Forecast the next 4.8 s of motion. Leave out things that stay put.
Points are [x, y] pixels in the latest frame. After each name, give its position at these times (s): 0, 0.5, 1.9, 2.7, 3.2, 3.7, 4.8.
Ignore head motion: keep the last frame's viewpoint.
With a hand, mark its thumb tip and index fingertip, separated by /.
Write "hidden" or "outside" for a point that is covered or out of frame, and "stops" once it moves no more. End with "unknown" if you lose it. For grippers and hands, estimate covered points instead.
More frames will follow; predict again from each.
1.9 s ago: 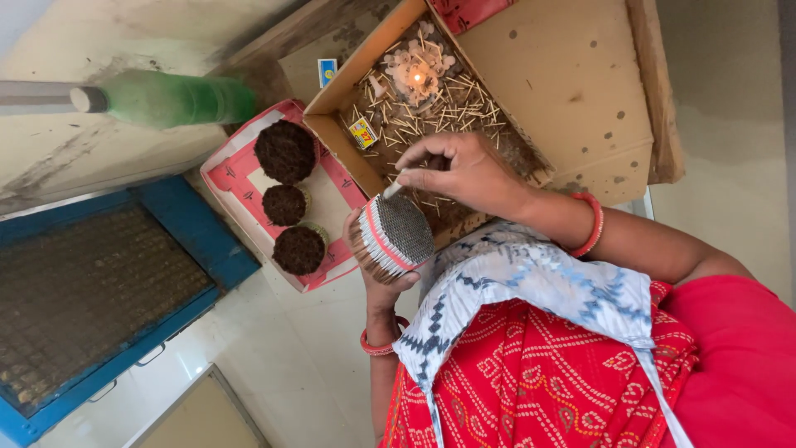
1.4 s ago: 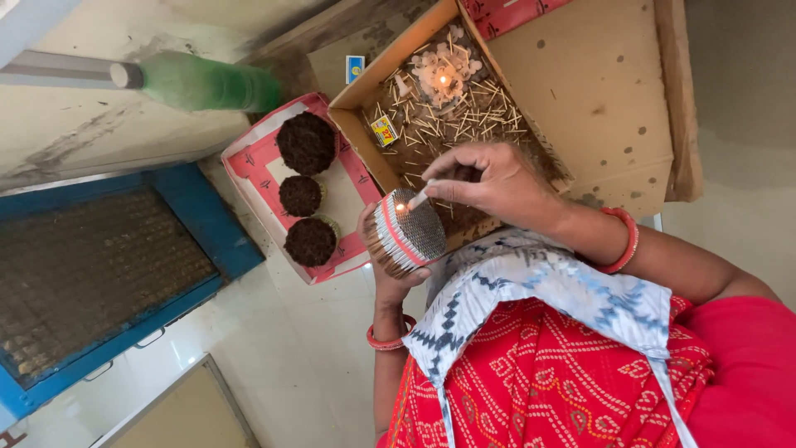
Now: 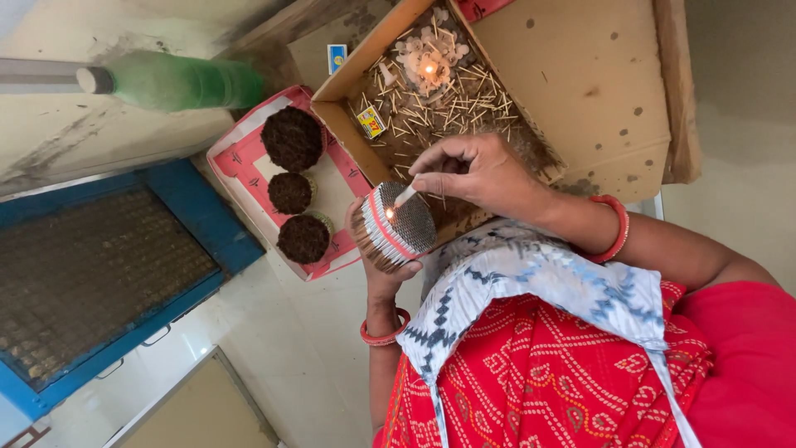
bundle of tubes with pink band: [394, 227] [394, 228] [391, 230] [389, 230] [382, 229] [347, 209] [347, 209]
bundle of tubes with yellow band: [305, 238] [305, 238] [305, 238] [305, 238] [305, 238] [313, 232] [418, 218]
small thin white candle: [405, 195] [407, 208] [434, 207] [440, 210] [431, 216] [487, 168] [447, 197]
left hand: [422, 265]/[360, 201] [421, 267]/[358, 204] [428, 267]/[360, 205] [423, 269]/[356, 206] [401, 263]/[358, 212] [349, 231]/[351, 220] [444, 245]/[385, 190]
right hand: [423, 186]/[417, 176] [422, 195]/[418, 183] [446, 199]/[445, 185] [452, 203]/[451, 193] [445, 202]/[440, 192] [504, 155]/[498, 149] [467, 186]/[462, 174]

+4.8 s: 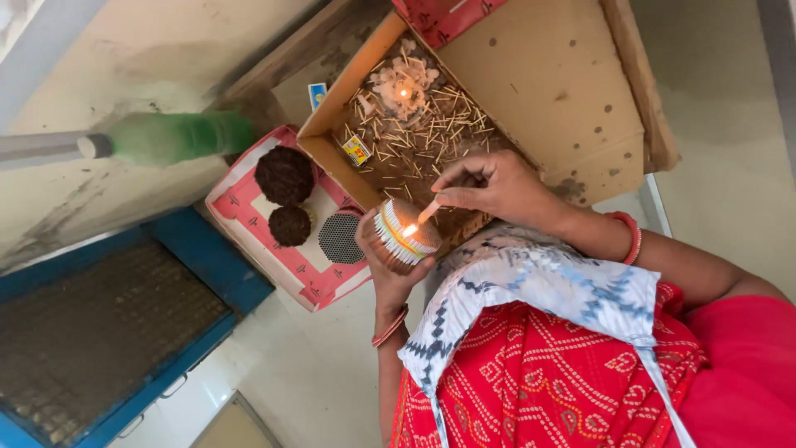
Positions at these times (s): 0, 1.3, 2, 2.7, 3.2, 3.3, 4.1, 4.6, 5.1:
small thin white candle: [428, 212] [429, 213] [433, 205] [439, 222] [431, 225] [424, 220] [414, 208] [421, 207] [414, 191]
right hand: [445, 199]/[440, 189] [438, 202]/[437, 194] [441, 201]/[441, 190] [446, 213]/[446, 205] [438, 211]/[437, 205] [433, 207]/[430, 201] [424, 197]/[421, 190] [430, 196]/[428, 189] [422, 183]/[421, 176]

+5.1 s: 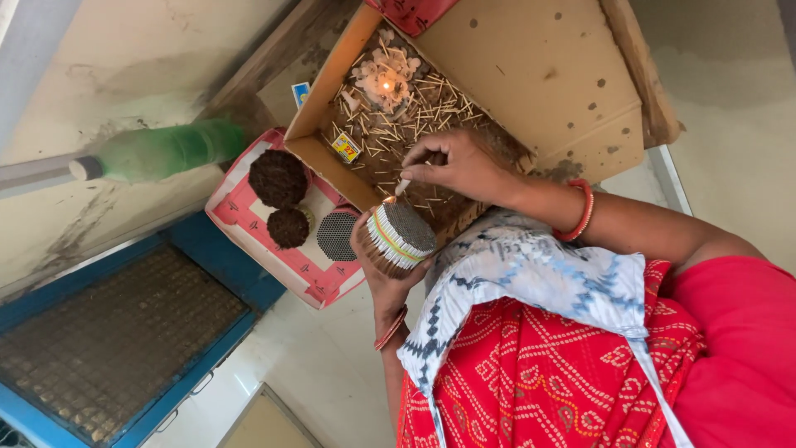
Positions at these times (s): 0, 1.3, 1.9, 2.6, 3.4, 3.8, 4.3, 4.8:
small thin white candle: [402, 187] [428, 232] [427, 221] [403, 204] [412, 195] [425, 219] [425, 213] [408, 183]
left hand: [434, 261]/[366, 215] [422, 265]/[356, 222] [418, 266]/[352, 225] [432, 267]/[365, 222] [432, 267]/[366, 222] [425, 264]/[358, 224] [419, 266]/[350, 227] [424, 265]/[357, 228]
right hand: [409, 178]/[408, 170] [435, 217]/[433, 209] [433, 211]/[433, 199] [407, 192]/[407, 185] [413, 190]/[414, 179] [428, 211]/[429, 200] [429, 209]/[431, 197] [423, 176]/[420, 170]

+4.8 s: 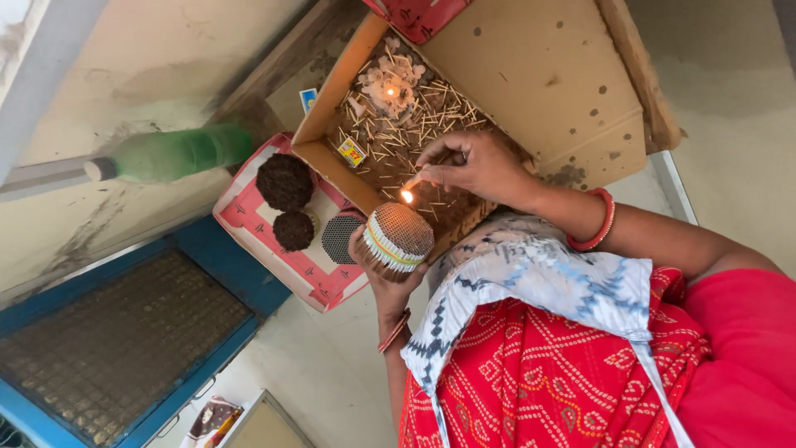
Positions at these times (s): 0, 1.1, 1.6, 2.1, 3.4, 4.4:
small thin white candle: [412, 183] [419, 213] [413, 212] [421, 213] [430, 215] [407, 200]
right hand: [426, 176]/[423, 170] [430, 204]/[424, 196] [423, 200]/[420, 191] [430, 203]/[428, 196] [441, 210]/[441, 199] [418, 191]/[417, 184]

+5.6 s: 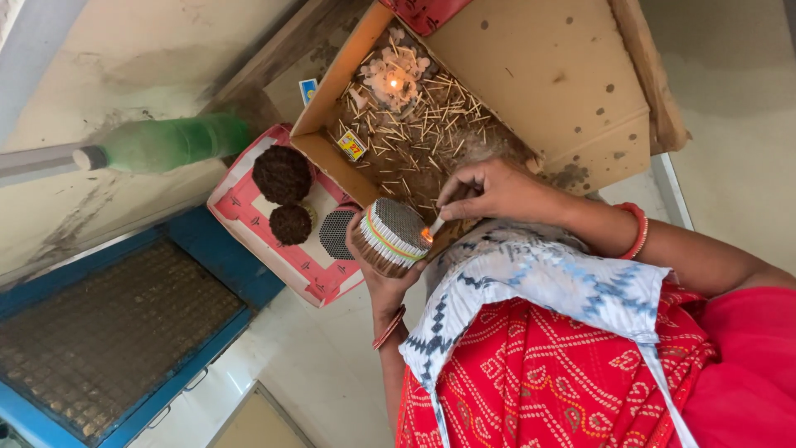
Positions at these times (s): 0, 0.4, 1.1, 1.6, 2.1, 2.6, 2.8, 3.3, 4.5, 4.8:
bundle of tubes with yellow band: [392, 236] [391, 236] [425, 238] [416, 242] [428, 244] [406, 235] [418, 238] [400, 240] [403, 243] [394, 241]
small thin white candle: [437, 225] [435, 223] [382, 152] [395, 171] [368, 128] [376, 162] [368, 136] [419, 119] [415, 189] [440, 225]
left hand: [427, 262]/[358, 216] [426, 262]/[357, 215] [459, 261]/[398, 215] [459, 261]/[389, 218] [458, 271]/[398, 217] [453, 258]/[380, 211] [453, 261]/[391, 209] [443, 265]/[370, 216] [447, 269]/[372, 218] [440, 267]/[363, 220]
right hand: [445, 215]/[444, 206] [445, 211]/[443, 202] [402, 183]/[391, 165] [401, 200]/[391, 177] [381, 174]/[372, 149] [387, 188]/[376, 168] [384, 173]/[373, 152] [433, 140]/[428, 124] [430, 191]/[423, 179] [453, 217]/[444, 207]

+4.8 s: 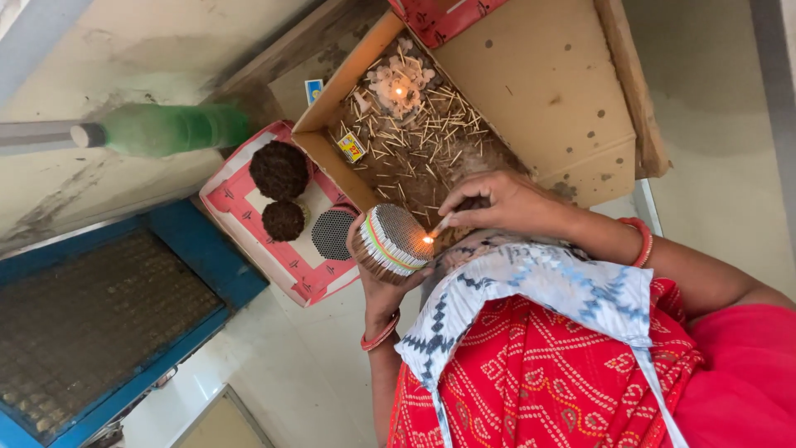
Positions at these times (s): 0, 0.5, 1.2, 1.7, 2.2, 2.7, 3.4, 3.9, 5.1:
small thin white candle: [439, 229] [437, 239] [408, 199] [410, 217] [416, 207] [427, 213] [419, 223] [395, 194] [435, 240]
right hand: [453, 222]/[445, 212] [452, 231]/[445, 221] [421, 198]/[417, 189] [425, 210]/[420, 202] [428, 204]/[427, 190] [437, 211]/[438, 199] [433, 217]/[430, 211] [407, 194]/[407, 186] [445, 230]/[441, 221]

